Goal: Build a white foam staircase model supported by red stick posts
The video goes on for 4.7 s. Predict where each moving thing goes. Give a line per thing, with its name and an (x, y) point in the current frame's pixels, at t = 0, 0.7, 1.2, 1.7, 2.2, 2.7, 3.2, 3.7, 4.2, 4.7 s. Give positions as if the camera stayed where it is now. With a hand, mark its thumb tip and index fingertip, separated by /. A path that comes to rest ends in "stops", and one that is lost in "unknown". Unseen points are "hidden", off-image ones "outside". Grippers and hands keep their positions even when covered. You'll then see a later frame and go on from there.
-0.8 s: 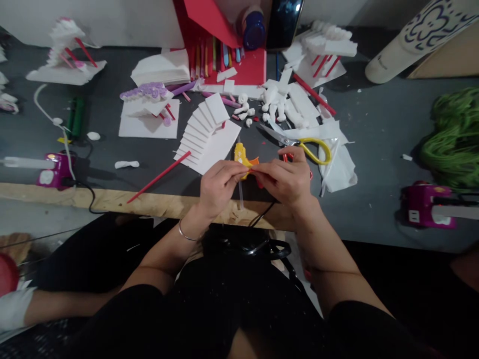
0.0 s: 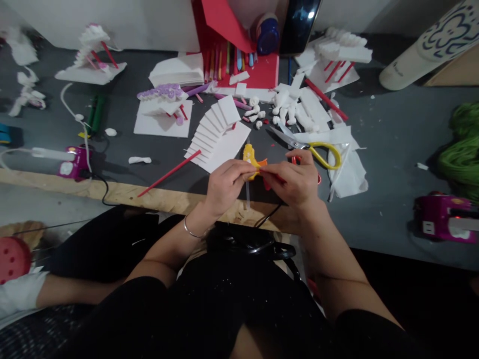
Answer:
curled red paper strip: (260, 171) (259, 167) (260, 170) (261, 169) (263, 149) (342, 120) (329, 123) (305, 120) (282, 126) (261, 147)
long red stick: (169, 174) (169, 174) (169, 174) (169, 174) (169, 174) (166, 177) (174, 173) (181, 172) (197, 169) (193, 168)
left hand: (253, 174)/(257, 174) (255, 171)/(255, 161) (260, 176)/(258, 173) (246, 166)/(249, 167) (221, 149)/(218, 150) (207, 162)/(208, 157) (191, 164)/(193, 165) (203, 163)/(211, 161) (223, 161)/(229, 160) (223, 162)/(225, 159)
right hand: (262, 169)/(258, 172) (264, 167)/(256, 169) (262, 169)/(256, 170) (259, 168)/(259, 168) (310, 146)/(312, 150) (360, 147)/(383, 142) (330, 138)/(340, 132) (300, 139)/(304, 137) (285, 141)/(279, 138) (273, 153)/(266, 158)

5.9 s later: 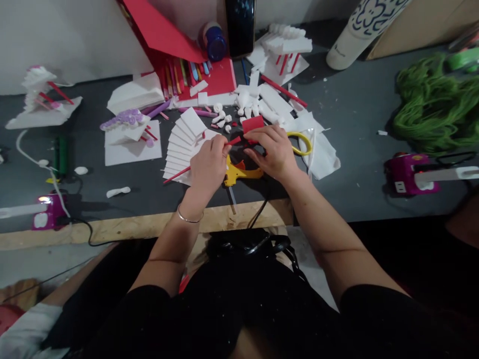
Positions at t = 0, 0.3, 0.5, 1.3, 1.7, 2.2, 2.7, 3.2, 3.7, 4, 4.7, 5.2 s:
curled red paper strip: (253, 128) (257, 125) (258, 126) (241, 148) (238, 147) (276, 88) (266, 127) stops
long red stick: (202, 162) (199, 163) (193, 163) (198, 164) (196, 165) (196, 166) (208, 155) (209, 154) (211, 155) (214, 156) (207, 156) (206, 154)
scissors with red and yellow handles: (278, 143) (278, 143) (278, 143) (278, 143) (278, 143) (278, 143) (278, 143) (278, 143) (278, 143) (278, 143) (275, 141) (285, 133)
left hand: (227, 146)/(226, 146) (224, 149)/(225, 150) (223, 151)/(222, 150) (229, 146)/(234, 140) (218, 147)/(232, 133) (221, 152)/(221, 152) (235, 151)/(239, 150) (235, 150)/(237, 147) (236, 151)/(237, 147) (236, 151)/(236, 149) (216, 144)/(220, 149) (213, 137)/(213, 148)
right hand: (243, 149)/(239, 140) (263, 135)/(258, 129) (275, 135)/(267, 123) (246, 154)/(241, 159) (252, 151)/(245, 157) (281, 123)/(274, 114) (241, 152)/(240, 148) (243, 150)/(243, 145) (247, 148)/(244, 147) (248, 145)/(246, 145) (279, 153)/(275, 144) (275, 154)/(276, 138)

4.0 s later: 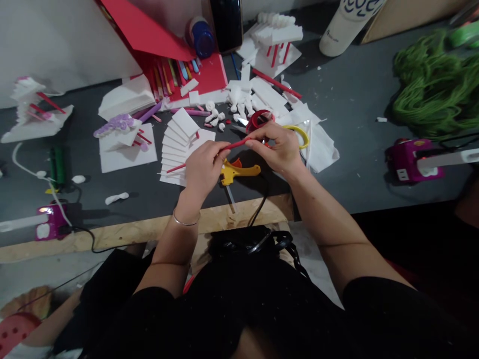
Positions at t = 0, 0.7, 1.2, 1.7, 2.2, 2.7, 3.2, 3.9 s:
long red stick: (207, 157) (201, 157) (201, 154) (194, 164) (206, 164) (201, 168) (192, 176) (185, 180)
scissors with red and yellow handles: (272, 135) (271, 137) (276, 130) (265, 149) (250, 161) (246, 167) (240, 174) (229, 185)
left hand: (230, 150)/(230, 148) (210, 144)/(214, 148) (206, 137)/(207, 149) (191, 139)/(194, 150) (211, 145)/(209, 158) (214, 161)/(211, 166) (203, 173)/(207, 173) (197, 173)/(194, 188)
right hand: (242, 143)/(241, 143) (275, 149)/(271, 139) (269, 150)/(270, 133) (255, 170)/(258, 144) (241, 179)/(245, 158) (236, 183)/(238, 160) (233, 192)/(230, 165) (224, 201)/(228, 175)

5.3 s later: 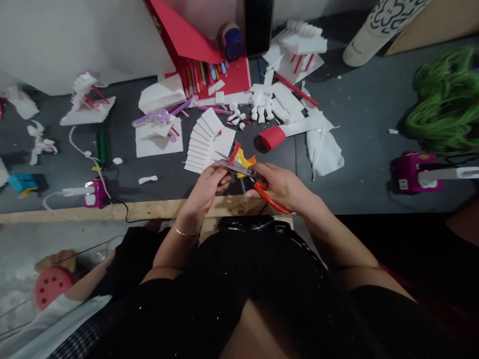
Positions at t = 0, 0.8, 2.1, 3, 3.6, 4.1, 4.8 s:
long red stick: (223, 173) (228, 174) (233, 169) (234, 167) (200, 177) stops
short red stick piece: hidden hidden hidden hidden (222, 124) (228, 154) (231, 154)
scissors with red and yellow handles: (252, 176) (255, 171) (260, 160) (263, 158) (313, 127) (309, 131) (309, 131)
left hand: (232, 168)/(225, 174) (244, 151)/(243, 149) (252, 141)/(251, 141) (256, 136)/(251, 137) (219, 108)/(218, 117) (227, 143)/(220, 150) (238, 157)/(230, 151)
right hand: (239, 191)/(246, 174) (244, 184)/(249, 168) (255, 166)/(257, 160) (257, 168)/(258, 157) (308, 144)/(308, 124) (256, 158)/(254, 143) (232, 160)/(236, 161)

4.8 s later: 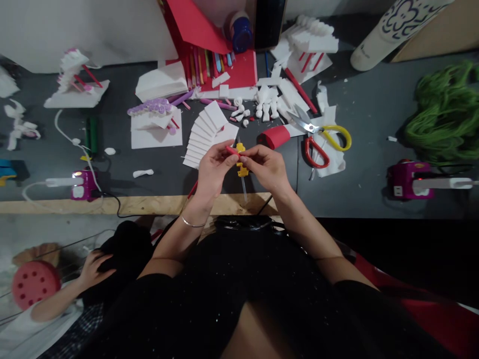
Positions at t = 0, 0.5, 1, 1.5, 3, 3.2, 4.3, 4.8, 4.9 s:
short red stick piece: (234, 152) (229, 161) (216, 159) (213, 156) (214, 157) (213, 157) (209, 156) (212, 155) (213, 157)
yellow hot glue gun: (242, 163) (242, 163) (243, 160) (273, 164) (256, 181) (255, 181) (255, 166) (241, 169) (241, 169)
left hand: (242, 155)/(233, 148) (235, 164)/(229, 169) (225, 162)/(219, 167) (222, 156)/(217, 165) (225, 159)/(221, 168) (224, 160)/(221, 167) (220, 159)/(214, 166) (224, 160)/(215, 167) (225, 161)/(216, 166)
right hand: (236, 158)/(239, 159) (241, 159)/(240, 166) (256, 173)/(247, 155) (257, 172)/(261, 173) (241, 184)/(261, 189) (240, 184)/(261, 189) (261, 179)/(257, 168) (246, 162)/(243, 157) (235, 162)/(234, 159)

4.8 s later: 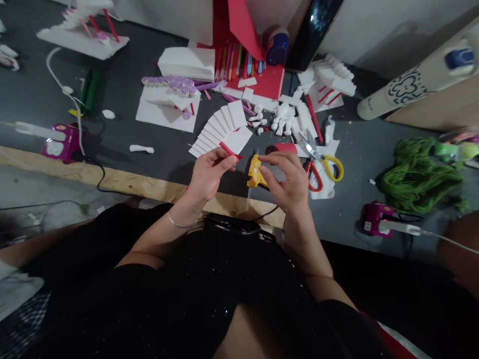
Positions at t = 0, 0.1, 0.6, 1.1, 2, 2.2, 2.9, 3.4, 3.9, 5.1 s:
short red stick piece: (230, 151) (231, 152) (231, 154) (230, 156) (226, 153) (226, 154) (230, 156) (233, 160) (236, 159) (243, 149)
left hand: (242, 159)/(227, 162) (242, 160)/(229, 162) (243, 162)/(230, 164) (243, 163)/(230, 165) (237, 161)/(225, 164) (237, 161)/(226, 163) (238, 161)/(231, 164) (238, 161)/(229, 161) (237, 160)/(228, 164) (242, 156)/(231, 146)
right hand: (259, 166)/(256, 161) (252, 164)/(248, 160) (245, 160)/(244, 166) (244, 162)/(240, 168) (241, 172)/(235, 176) (244, 170)/(244, 165) (241, 163)/(237, 162) (245, 164)/(242, 165) (242, 163)/(245, 162) (243, 154)/(240, 152)

